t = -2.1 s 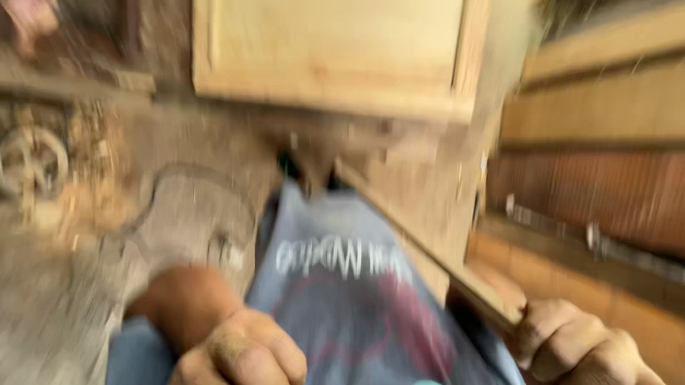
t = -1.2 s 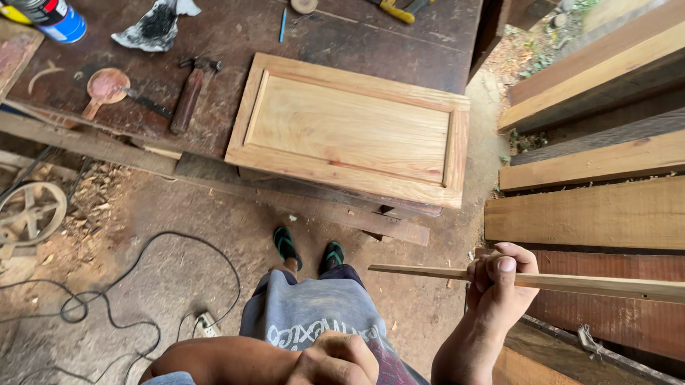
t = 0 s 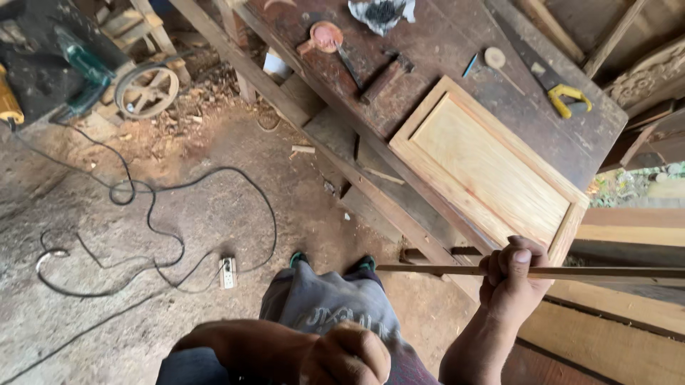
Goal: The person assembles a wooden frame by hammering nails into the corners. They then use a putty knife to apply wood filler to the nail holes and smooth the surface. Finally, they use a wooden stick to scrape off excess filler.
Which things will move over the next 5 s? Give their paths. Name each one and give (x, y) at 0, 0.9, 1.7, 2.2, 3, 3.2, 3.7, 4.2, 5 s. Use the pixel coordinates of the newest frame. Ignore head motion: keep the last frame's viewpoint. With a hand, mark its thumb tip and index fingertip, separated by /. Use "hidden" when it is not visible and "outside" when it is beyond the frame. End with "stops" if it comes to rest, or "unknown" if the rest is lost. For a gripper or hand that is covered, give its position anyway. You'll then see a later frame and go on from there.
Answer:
long thin wooden strip: (551, 273) (468, 181) (334, 139) (330, 145) (387, 173) (291, 112) (316, 93) (322, 104) (323, 111)
claw hammer with a dark wooden handle: (385, 77) (385, 77) (405, 126) (426, 123) (421, 110) stops
narrow metal putty knife: (350, 70) (350, 70) (350, 70) (350, 70) (350, 70) (350, 70) (349, 95) (342, 81) (346, 87)
left hand: (358, 331)/(346, 329) (349, 229)/(347, 218) (295, 215)/(286, 211) (277, 219)/(272, 214) (305, 190)/(310, 183) (269, 183)/(262, 182) (309, 124)/(301, 114) (319, 119)/(313, 115) (319, 126)/(314, 124)
right hand: (522, 250)/(512, 241) (475, 183)/(444, 165) (386, 140)/(408, 134) (411, 155)/(429, 143) (386, 188)/(396, 180) (374, 148)/(382, 141) (361, 133)/(362, 127) (354, 130)/(354, 121) (356, 123)/(355, 121)

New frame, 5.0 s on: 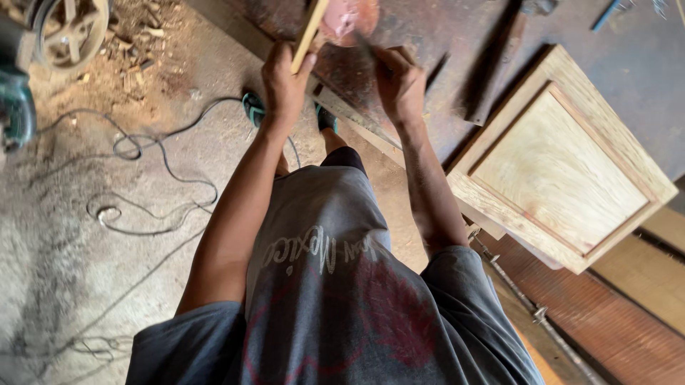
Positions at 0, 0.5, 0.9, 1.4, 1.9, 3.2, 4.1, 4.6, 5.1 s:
long thin wooden strip: (312, 24) (326, 73) (313, 170) (295, 183) (300, 192) (302, 193) (305, 199) (306, 199) (279, 135)
narrow metal putty knife: (368, 49) (503, 131) (499, 205) (450, 212) (405, 160) (390, 134) (375, 155) (379, 161) (365, 133)
left hand: (312, 56)/(302, 54) (265, 190)/(266, 184) (274, 240)/(279, 230) (268, 239)/(275, 223) (265, 256)/(269, 237) (267, 262)/(267, 243) (270, 266)/(272, 245) (271, 264)/(272, 243) (273, 208)/(269, 206)
right hand: (377, 54)/(374, 50) (454, 121)/(460, 115) (447, 166)/(452, 157) (418, 179)/(427, 163) (391, 140)/(393, 126) (396, 112)/(385, 106) (383, 136)/(374, 130) (391, 129)/(376, 124) (391, 91)/(384, 82)

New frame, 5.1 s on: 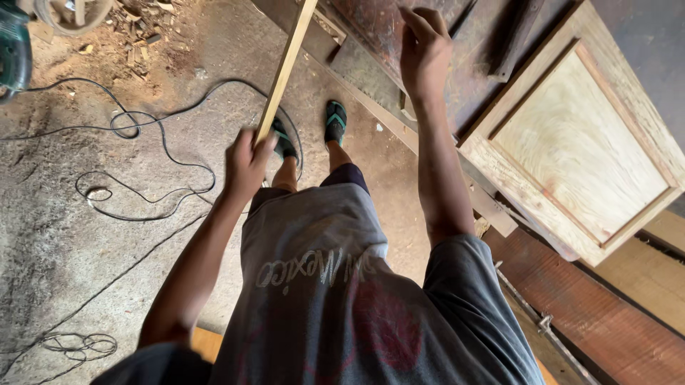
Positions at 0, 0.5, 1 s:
long thin wooden strip: (289, 59) outside outside
narrow metal putty knife: (385, 32) outside (362, 2)
left hand: (271, 139)/(268, 138) (330, 24)/outside (327, 26)/(322, 15)
right hand: (411, 21)/(405, 8) (394, 4)/outside (392, 10)/(378, 7)

